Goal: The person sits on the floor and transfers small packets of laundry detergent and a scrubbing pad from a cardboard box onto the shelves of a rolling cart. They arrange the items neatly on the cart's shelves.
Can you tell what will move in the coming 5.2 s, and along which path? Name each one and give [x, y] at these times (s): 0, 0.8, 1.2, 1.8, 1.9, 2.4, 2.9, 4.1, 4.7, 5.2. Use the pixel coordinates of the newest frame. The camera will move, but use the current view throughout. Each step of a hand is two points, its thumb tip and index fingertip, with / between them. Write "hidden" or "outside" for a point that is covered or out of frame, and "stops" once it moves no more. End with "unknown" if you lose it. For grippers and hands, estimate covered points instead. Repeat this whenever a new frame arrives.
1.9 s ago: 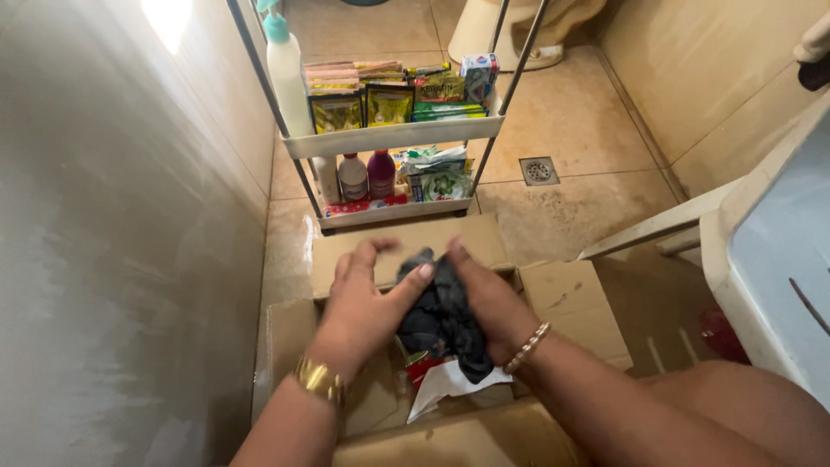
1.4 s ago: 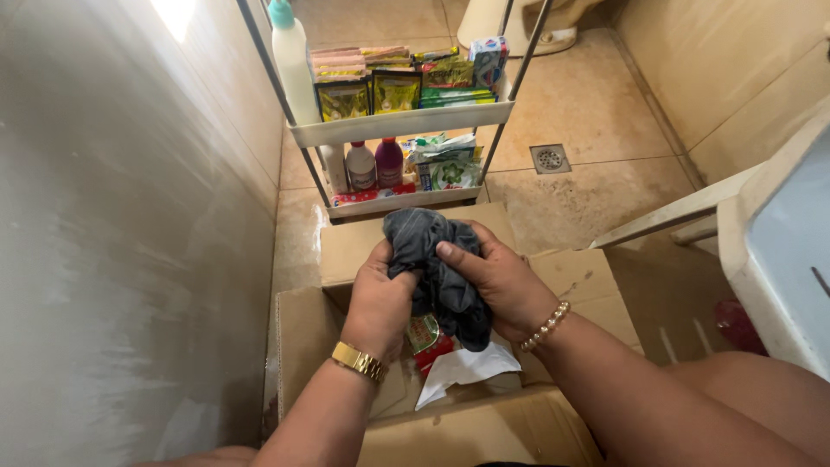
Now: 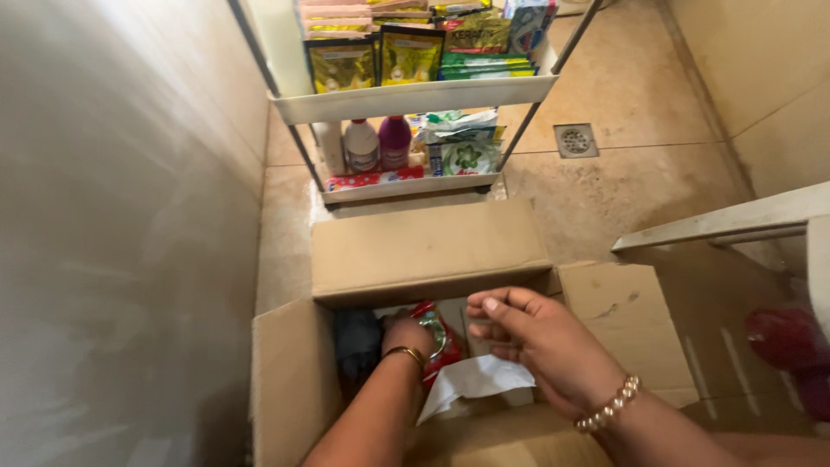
dark gray cloth: [357, 344] [357, 344] [357, 344] [357, 344] [357, 344] [399, 340] [381, 332] [470, 381] [460, 352] [464, 351]
red and green Scrub Buddies packet: [438, 340] [447, 344] [457, 366] [544, 390] [567, 412] [518, 312] [484, 302] [627, 452] [637, 421] [637, 404]
left hand: [422, 329]/[401, 311] [445, 334]/[415, 316] [454, 353]/[441, 354] [495, 377]/[496, 336] [485, 370]/[505, 328] [402, 318]/[384, 297] [378, 339]/[344, 332] [519, 428]/[458, 354] [479, 365]/[441, 297] [480, 362]/[451, 311]
right hand: [492, 303]/[474, 306] [523, 291]/[503, 296] [534, 286]/[511, 289] [552, 320]/[537, 285] [528, 367]/[519, 302] [505, 324]/[525, 300] [487, 303]/[491, 290] [525, 362]/[486, 352] [546, 346]/[517, 316] [555, 338]/[532, 313]

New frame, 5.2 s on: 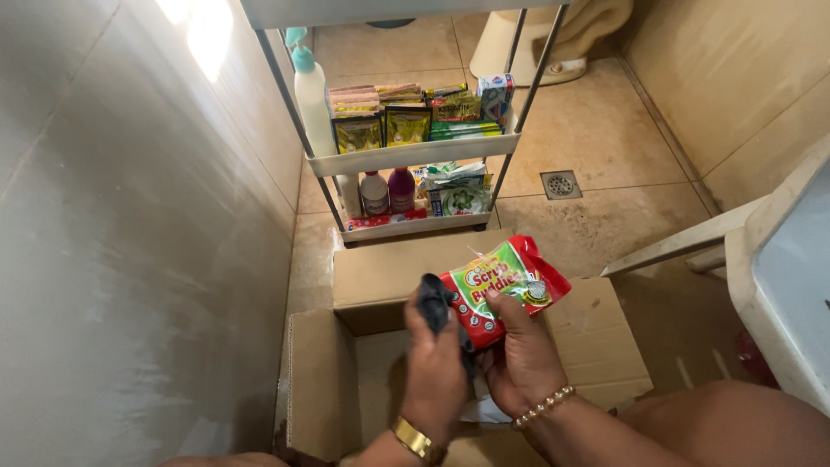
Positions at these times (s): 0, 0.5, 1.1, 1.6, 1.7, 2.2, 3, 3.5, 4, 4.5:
dark gray cloth: [441, 315] [475, 322] [443, 311] [485, 352] [482, 359] [473, 360] [452, 382] [452, 382] [448, 375] [456, 385]
red and green Scrub Buddies packet: [502, 289] [513, 281] [506, 298] [532, 263] [533, 265] [528, 269] [486, 281] [446, 304] [415, 294] [449, 315]
left hand: [450, 319]/[432, 290] [476, 329]/[443, 285] [447, 318]/[470, 307] [468, 325]/[475, 322] [465, 337]/[475, 335] [457, 369]/[463, 357] [422, 289]/[449, 299] [430, 306]/[423, 293] [406, 295]/[386, 284] [435, 316]/[424, 296]
right hand: [493, 292]/[483, 283] [497, 290]/[483, 281] [499, 305]/[487, 294] [529, 271]/[520, 261] [529, 272]/[519, 263] [525, 273]/[516, 264] [487, 291]/[477, 280] [527, 275]/[517, 279] [474, 356]/[483, 361] [478, 296]/[467, 296]

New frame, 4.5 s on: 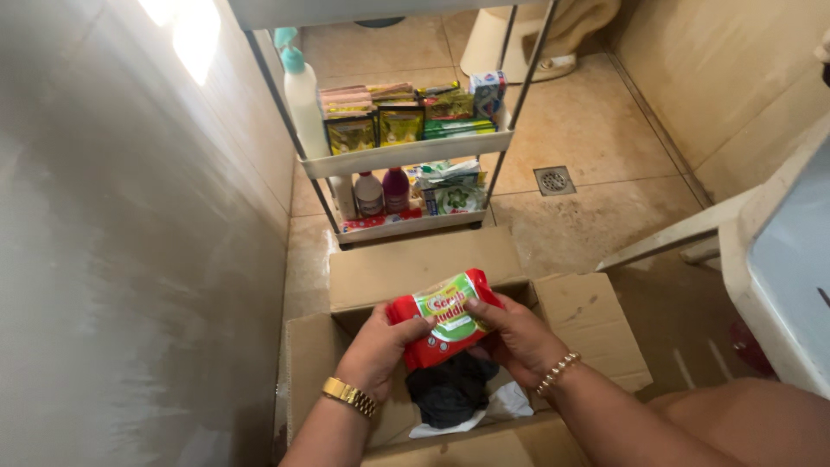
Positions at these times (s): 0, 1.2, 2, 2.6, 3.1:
red and green Scrub Buddies packet: [445, 318] [446, 315] [450, 321] [464, 325] [468, 349]
left hand: [430, 319]/[419, 299] [429, 319]/[419, 307] [424, 318]/[399, 294] [449, 334]/[442, 331] [454, 367]/[445, 359]
right hand: [473, 298]/[462, 298] [483, 296]/[471, 298] [488, 296]/[477, 297] [557, 274]/[570, 259] [534, 276]/[533, 287]

